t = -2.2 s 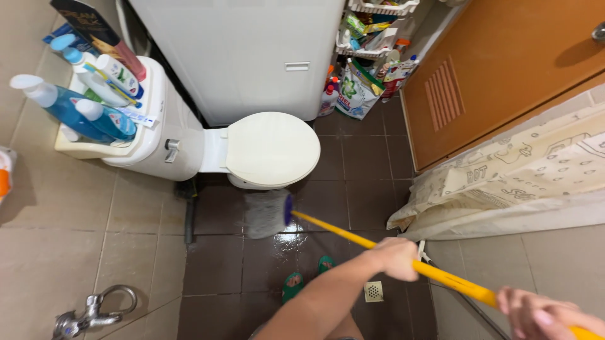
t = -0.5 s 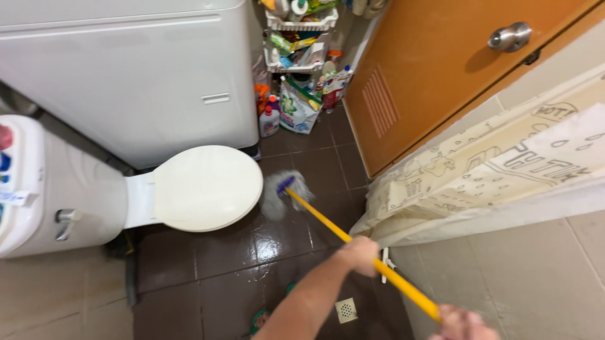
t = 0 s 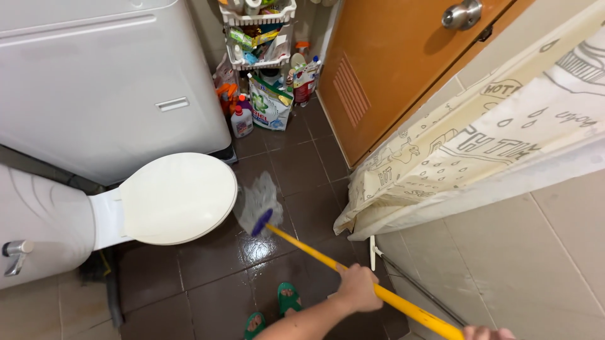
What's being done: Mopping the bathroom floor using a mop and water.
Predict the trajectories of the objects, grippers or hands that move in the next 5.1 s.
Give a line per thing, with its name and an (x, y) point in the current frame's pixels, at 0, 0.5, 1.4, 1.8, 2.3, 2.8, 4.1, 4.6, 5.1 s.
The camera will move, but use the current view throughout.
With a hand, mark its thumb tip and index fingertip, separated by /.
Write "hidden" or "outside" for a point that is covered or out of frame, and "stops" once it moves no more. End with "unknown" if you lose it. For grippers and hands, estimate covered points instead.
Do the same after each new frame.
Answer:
yellow-handled string mop: (329, 262) (349, 190) (405, 265) (379, 244) (294, 281) (194, 337) (332, 266) (380, 258) outside
left hand: (375, 300)/(375, 288) (377, 224)/(372, 212) (455, 295)/(461, 282) (467, 260)/(457, 249) (346, 264)/(343, 254) (247, 323)/(245, 311) (399, 267)/(387, 257) (423, 261)/(420, 254) (270, 302)/(268, 309)
right hand: (473, 308)/(479, 309) (445, 265)/(435, 279) outside unknown

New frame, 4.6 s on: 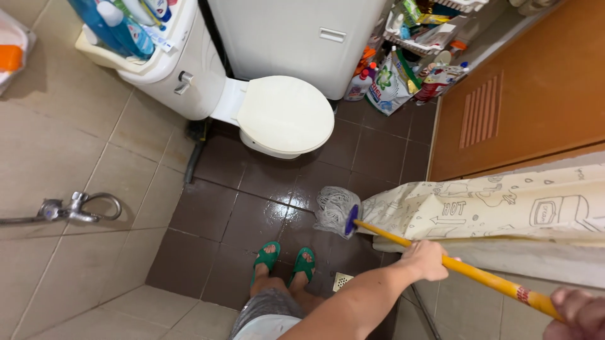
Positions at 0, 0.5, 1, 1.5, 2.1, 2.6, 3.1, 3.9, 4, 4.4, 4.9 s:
yellow-handled string mop: (408, 245) (261, 221) (205, 293) (328, 242) (217, 285) (338, 248) (291, 254) (343, 227) (345, 231) (306, 239) (247, 241)
left hand: (446, 269)/(445, 263) (303, 219)/(296, 223) (250, 268)/(249, 272) (370, 240)/(370, 239) (262, 275)/(259, 279) (370, 262)/(370, 259) (322, 264)/(320, 259) (368, 260)/(372, 261) (367, 270)/(371, 269) (326, 297)/(329, 289) (256, 284)/(259, 281)
right hand: (553, 316)/(586, 326) (381, 231)/(382, 258) (291, 250)/(305, 271) (488, 230)/(498, 265) (316, 285)/(328, 301) (496, 263)/(504, 275) (414, 265)/(420, 285) (491, 321)/outside (475, 330)/outside outside outside

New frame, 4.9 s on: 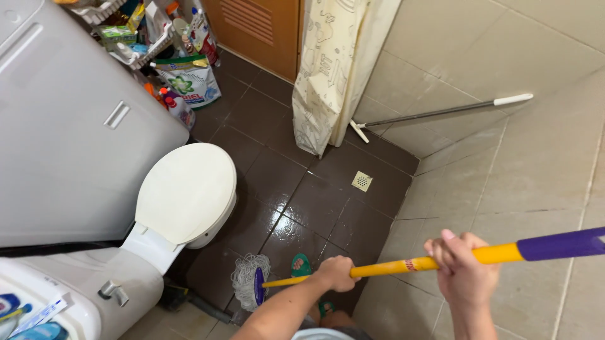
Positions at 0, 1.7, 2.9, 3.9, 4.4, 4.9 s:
yellow-handled string mop: (317, 277) outside (389, 210) (256, 232) (265, 217) (269, 169)
cream printed shower curtain: (331, 61) (331, 61) (331, 61) (331, 61) (391, 57) (341, 177)
left hand: (359, 280)/(356, 275) outside (403, 216)/(409, 217) (272, 226)/(277, 226) (274, 216)/(274, 215) (274, 163)/(274, 169)
right hand: (452, 235)/(470, 265) outside (488, 242)/(493, 268) (316, 159)/(307, 125) (371, 66)/(395, 50) (311, 21)/outside

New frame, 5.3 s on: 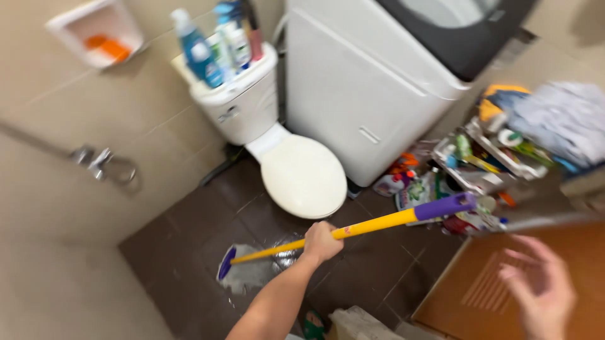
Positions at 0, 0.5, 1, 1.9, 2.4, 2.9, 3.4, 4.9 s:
yellow-handled string mop: (304, 244) (282, 329) (268, 279) outside (172, 339) (110, 335) outside outside
left hand: (344, 233)/(340, 235) (323, 306)/(322, 300) (312, 275)/(313, 267) (230, 284)/(228, 290) (222, 260)/(226, 265) (158, 274)/(166, 283) (143, 308)/(149, 326) outside
right hand: (519, 277)/(536, 251) (432, 249)/(429, 284) (426, 280)/(420, 307) (188, 229)/(217, 246) (120, 256)/(167, 274) outside outside outside

